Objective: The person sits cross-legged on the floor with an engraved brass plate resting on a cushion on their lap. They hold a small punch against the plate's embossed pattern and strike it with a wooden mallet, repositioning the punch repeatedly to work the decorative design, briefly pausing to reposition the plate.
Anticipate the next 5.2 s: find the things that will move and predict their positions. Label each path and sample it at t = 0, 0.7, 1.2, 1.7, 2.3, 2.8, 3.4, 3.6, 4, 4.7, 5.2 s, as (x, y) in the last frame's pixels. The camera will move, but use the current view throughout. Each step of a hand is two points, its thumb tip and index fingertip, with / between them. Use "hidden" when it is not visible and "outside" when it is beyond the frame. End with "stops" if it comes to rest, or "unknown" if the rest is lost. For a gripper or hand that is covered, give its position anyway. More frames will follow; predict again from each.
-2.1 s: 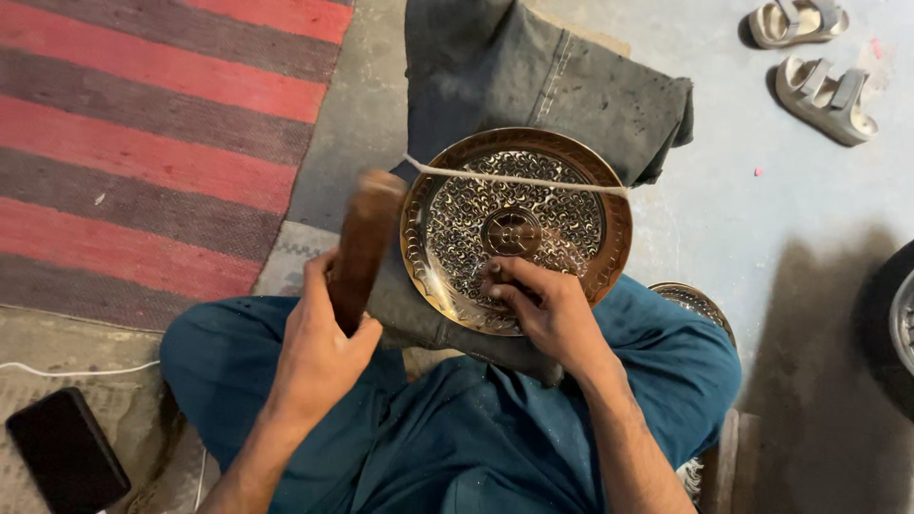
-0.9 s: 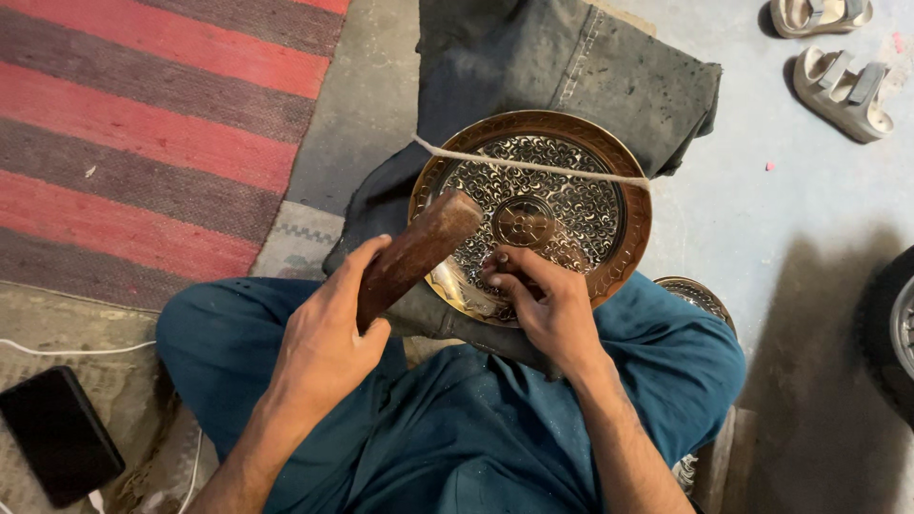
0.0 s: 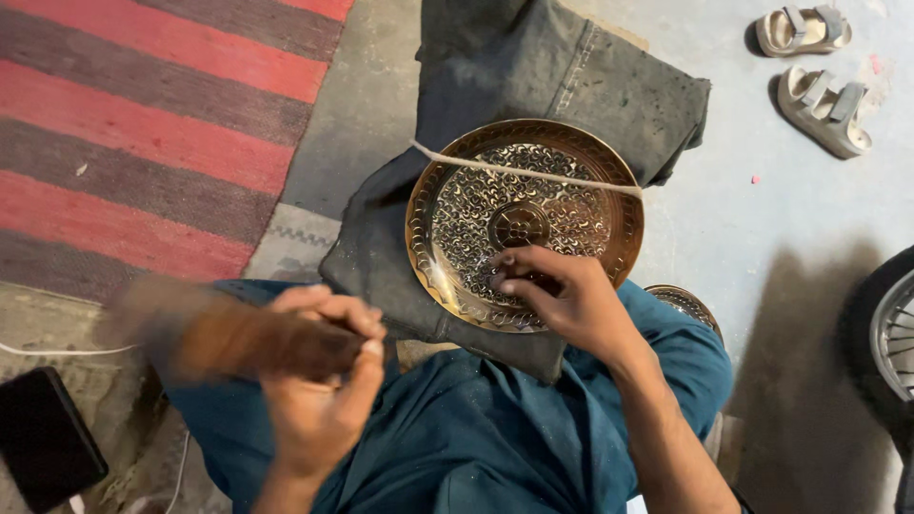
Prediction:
wooden mallet: (243, 337) (396, 322) (394, 308) (399, 289) (392, 276) (387, 302) (367, 284) (365, 358) (394, 383) stops
small metal punch: (504, 264) (499, 269) (499, 268) (495, 267) (493, 268) (494, 265) (503, 258) (669, 216) (632, 207) (638, 195) (651, 209)
white cord: (527, 173) (527, 173) (527, 173) (527, 173) (527, 173) (527, 173) (527, 173) (527, 173) (527, 173) (524, 169) (548, 157)
left hand: (379, 343)/(330, 289) (383, 375)/(369, 303) (383, 346)/(390, 267) (380, 333)/(379, 256) (381, 331)/(376, 254) (373, 331)/(378, 259) (357, 344)/(341, 278) (373, 416)/(341, 350) (370, 346)/(350, 310) (404, 256)/(393, 234) (428, 170)/(436, 147)
right hand: (509, 287)/(499, 259) (499, 291)/(492, 263) (497, 289)/(502, 270) (497, 287)/(493, 262) (497, 287)/(491, 260) (496, 288)/(490, 264) (508, 273)/(502, 248) (654, 220)/(665, 203) (648, 183)/(645, 175) (610, 182)/(610, 167) (627, 189)/(620, 184)

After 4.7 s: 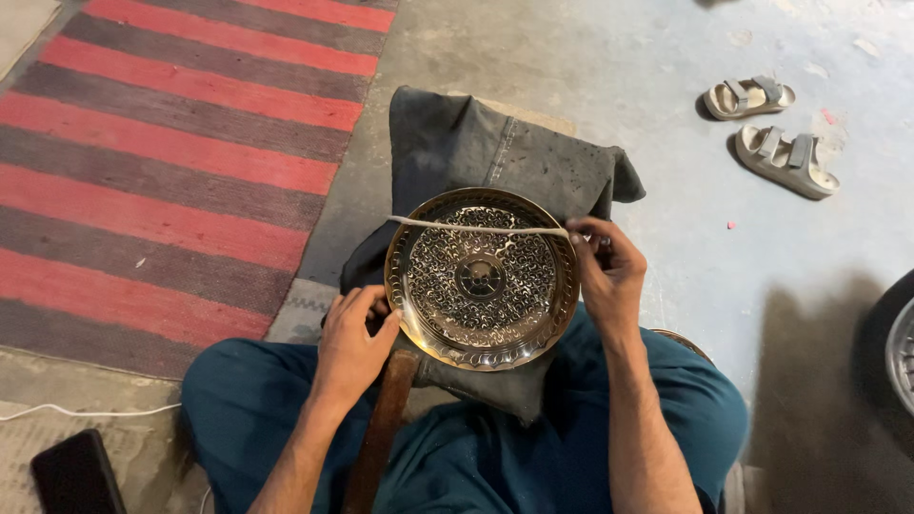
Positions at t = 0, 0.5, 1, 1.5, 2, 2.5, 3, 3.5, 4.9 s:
small metal punch: (600, 246) (613, 257) (618, 261) (622, 265) (622, 286) (623, 308) (623, 293) hidden hidden
white cord: (483, 230) (498, 218) (499, 233) (493, 246) (493, 247) (495, 250) (492, 251) (498, 252) (482, 244)
left hand: (399, 315)/(389, 297) (410, 239)/(417, 220) (420, 199)/(419, 216) (408, 210)/(404, 230) (411, 214)/(409, 234) (414, 231)/(405, 244) (404, 241)/(398, 258) (417, 198)/(419, 200) (351, 406)/(351, 399)
right hand: (573, 237)/(571, 224) (590, 241)/(583, 238) (609, 246)/(595, 270) (601, 242)/(599, 276) (612, 241)/(604, 276) (607, 271)/(594, 277) (602, 259)/(592, 277) (630, 288)/(613, 303) (558, 445)/(564, 435)

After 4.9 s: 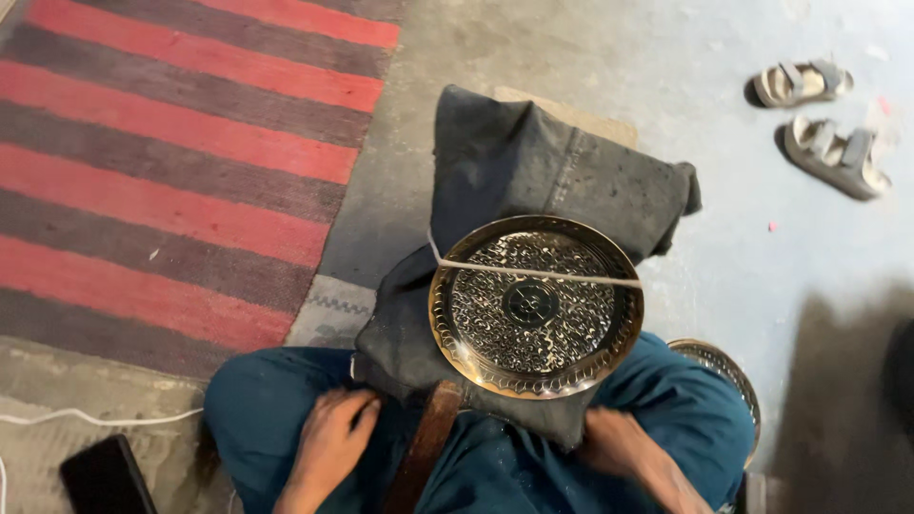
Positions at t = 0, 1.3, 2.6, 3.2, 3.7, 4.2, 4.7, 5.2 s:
wooden mallet: (426, 450) (333, 476) (326, 427) (322, 428) (331, 415) (325, 421) (328, 403) (343, 412)
small metal punch: hidden (496, 297) (496, 306) (495, 307) (490, 305) (490, 309) (485, 310) (485, 314)
left hand: (374, 405)/(373, 395) (350, 483)/(318, 450) (375, 384)/(376, 308) (366, 376)/(373, 310) (364, 371)/(379, 312) (370, 374)/(371, 313) (377, 373)/(358, 316) (369, 371)/(366, 315)
right hand: (577, 443)/(583, 432) (492, 317)/(486, 300) (487, 321)/(485, 303) (487, 320)/(484, 303) (488, 322)/(481, 301) (489, 323)/(478, 301) (488, 327)/(476, 303) (485, 329)/(475, 309)

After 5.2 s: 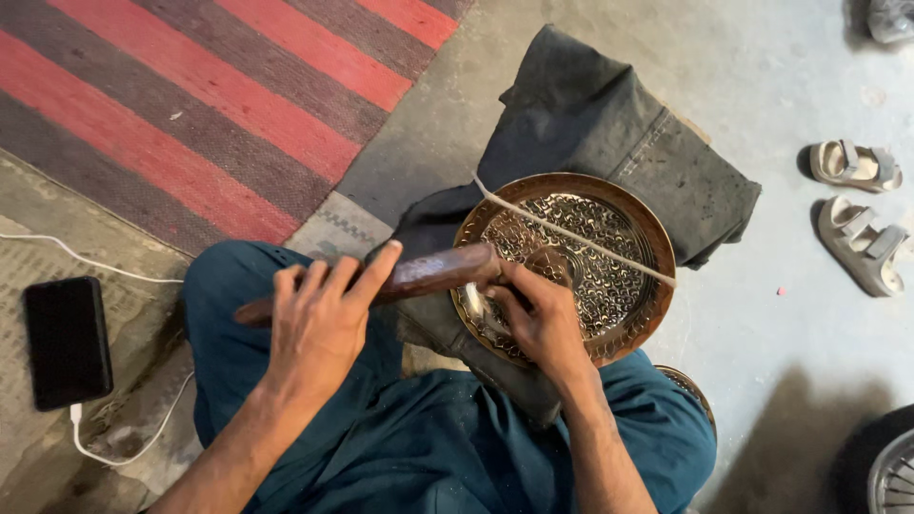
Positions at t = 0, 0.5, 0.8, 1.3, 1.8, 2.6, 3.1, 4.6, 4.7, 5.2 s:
wooden mallet: (380, 284) (396, 267) (384, 279) (378, 280) (385, 269) (384, 264) (390, 267) (385, 266) (410, 243) (389, 267)
small metal punch: (496, 278) (492, 275) (489, 273) (516, 271) (515, 273) (517, 275) (514, 274) (505, 277) (507, 272) (503, 279)
left hand: (365, 296)/(384, 237) (366, 309)/(390, 241) (368, 306)/(377, 238) (415, 328)/(402, 286) (367, 297)/(399, 225) (376, 267)/(425, 212) (381, 277)/(418, 215) (379, 272)/(410, 215) (386, 279)/(400, 215) (374, 279)/(403, 222)
right hand: (491, 293)/(488, 270) (491, 290)/(488, 269) (489, 289)/(487, 265) (504, 286)/(506, 263) (504, 285)/(508, 267) (505, 285)/(510, 265) (503, 285)/(507, 266) (501, 286)/(501, 268) stops

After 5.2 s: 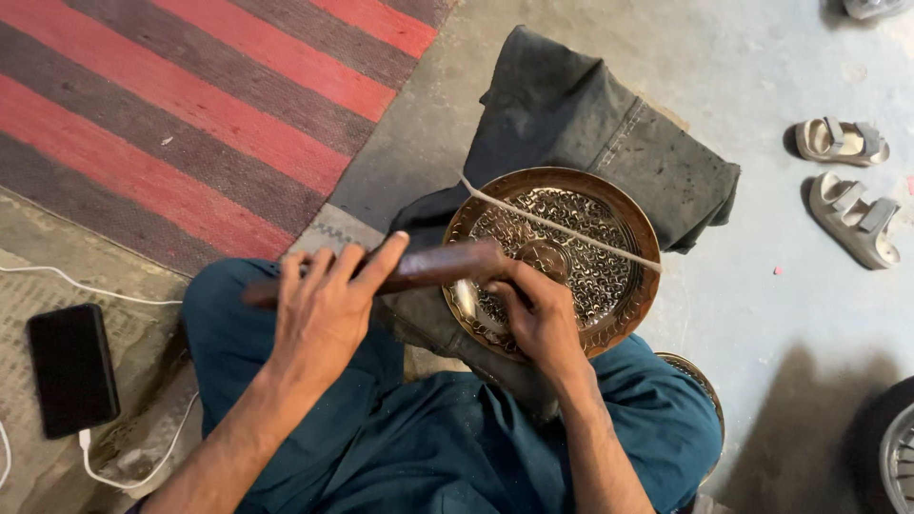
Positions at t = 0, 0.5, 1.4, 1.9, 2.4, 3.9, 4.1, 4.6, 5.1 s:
wooden mallet: (383, 273) (425, 271) (384, 282) (386, 272) (409, 262) (389, 286) (387, 285) (392, 301) (339, 302)
small metal punch: (497, 277) (508, 269) (509, 272) (506, 267) (505, 265) (498, 276) (496, 276) (555, 261) (505, 280)
left hand: (369, 286)/(393, 227) (408, 325)/(396, 261) (374, 293)/(404, 228) (375, 285)/(401, 224) (383, 298)/(400, 230) (374, 302)/(395, 242) (375, 304)/(390, 240) (369, 353)/(363, 291) (404, 336)/(385, 300)
right hand: (493, 286)/(490, 262) (501, 284)/(501, 263) (502, 281)/(505, 263) (505, 280)/(504, 262) (502, 283)/(500, 268) (496, 282)/(491, 265) (496, 284)/(492, 268) (554, 275)/(550, 256) (501, 304)/(497, 277)

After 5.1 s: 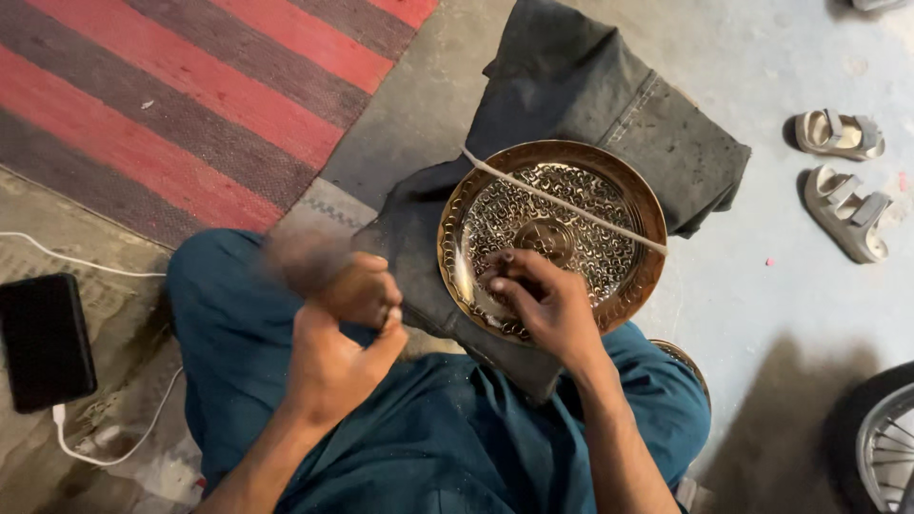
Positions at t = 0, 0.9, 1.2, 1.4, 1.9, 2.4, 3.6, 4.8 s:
wooden mallet: (331, 278) (372, 281) (373, 272) (369, 270) (383, 252) (392, 233) (386, 267) (379, 279)
small metal punch: (503, 261) (500, 270) (499, 276) (497, 275) (495, 268) (492, 271) stops
left hand: (398, 315)/(380, 278) (350, 313)/(375, 238) (363, 297)/(395, 221) (355, 289)/(393, 223) (356, 279)/(382, 210) (371, 280)/(383, 210) (365, 320)/(357, 245) (361, 309)/(375, 238)

